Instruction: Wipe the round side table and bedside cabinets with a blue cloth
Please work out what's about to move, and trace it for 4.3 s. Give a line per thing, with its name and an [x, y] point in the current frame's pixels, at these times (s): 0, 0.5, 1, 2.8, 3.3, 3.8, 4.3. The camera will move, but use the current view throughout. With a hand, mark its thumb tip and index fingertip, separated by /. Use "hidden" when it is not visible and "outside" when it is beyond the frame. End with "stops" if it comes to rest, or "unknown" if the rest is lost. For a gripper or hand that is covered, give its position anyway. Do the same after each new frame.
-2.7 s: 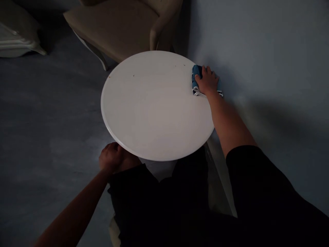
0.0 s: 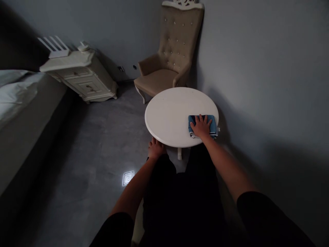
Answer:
folded blue cloth: [202, 126] [202, 125] [202, 126] [202, 125] [202, 126] [186, 131] [185, 134]
right hand: [191, 123]/[196, 117] [191, 122]/[196, 116] [191, 121]/[196, 116] [191, 121]/[196, 116] [191, 121]/[196, 116] [174, 131]/[178, 123] [175, 136]/[176, 127]

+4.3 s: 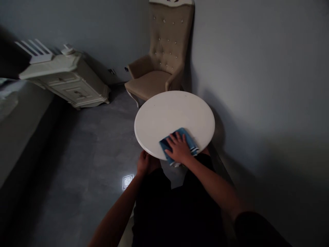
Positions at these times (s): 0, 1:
folded blue cloth: [178, 146] [195, 102]
left hand: [148, 150]/[149, 148] [144, 141]/[153, 141]
right hand: [166, 149]/[167, 138] [187, 99]/[191, 95]

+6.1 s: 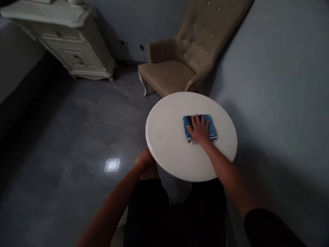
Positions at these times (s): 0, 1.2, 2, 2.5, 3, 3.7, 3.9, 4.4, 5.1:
folded blue cloth: [200, 128] [193, 102] [183, 141] [187, 98] [173, 157] [182, 101] [182, 99] [166, 158] [173, 100]
left hand: [157, 152]/[155, 153] [152, 152]/[151, 153] [152, 153]/[152, 155] [151, 151]/[151, 153] [152, 155]/[152, 156] [150, 151]/[150, 156] [149, 151]/[149, 155] [151, 156]/[151, 157] [147, 152]/[148, 157]
right hand: [188, 126]/[192, 117] [183, 97]/[189, 92] [169, 141]/[171, 128] [176, 92]/[182, 89] [157, 162]/[156, 146] [171, 96]/[177, 91] [171, 94]/[177, 89] [151, 162]/[150, 146] [161, 94]/[167, 90]

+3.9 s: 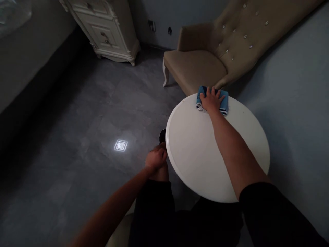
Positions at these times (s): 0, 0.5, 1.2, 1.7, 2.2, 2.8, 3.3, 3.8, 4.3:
folded blue cloth: [212, 100] [187, 168] [202, 99] [178, 139] [178, 144] [226, 98] [262, 138] [243, 196] [184, 164]
left hand: [165, 151]/[165, 154] [168, 158]/[167, 158] [164, 152]/[163, 156] [165, 156]/[164, 157] [166, 158]/[165, 157] [166, 151]/[166, 152] [171, 155]/[167, 154] [174, 159]/[171, 157] [168, 160]/[167, 157]
right hand: [201, 93]/[209, 88] [170, 168]/[172, 150] [191, 91]/[196, 87] [162, 143]/[163, 130] [162, 146]/[162, 133] [218, 88]/[218, 90] [266, 134]/[270, 131] [231, 195]/[235, 180] [166, 168]/[165, 153]

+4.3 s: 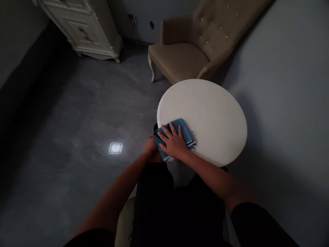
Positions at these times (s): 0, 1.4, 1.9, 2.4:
folded blue cloth: [174, 139] hidden [199, 161] [165, 108]
left hand: [161, 142]/[160, 141] [165, 138]/[163, 139] [163, 139]/[162, 140] [156, 137]/[157, 138]

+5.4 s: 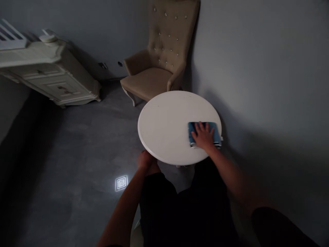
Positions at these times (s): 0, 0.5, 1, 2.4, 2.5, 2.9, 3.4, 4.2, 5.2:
folded blue cloth: [204, 134] [168, 134] [185, 128] [213, 119] [212, 119] [147, 126] [207, 115] [143, 121] [171, 102]
right hand: [192, 132]/[195, 124] [156, 134]/[160, 125] [173, 128]/[176, 120] [205, 114]/[210, 110] [204, 114]/[210, 110] [135, 128]/[137, 119] [198, 111]/[201, 106] [129, 123]/[131, 115] [160, 101]/[162, 95]

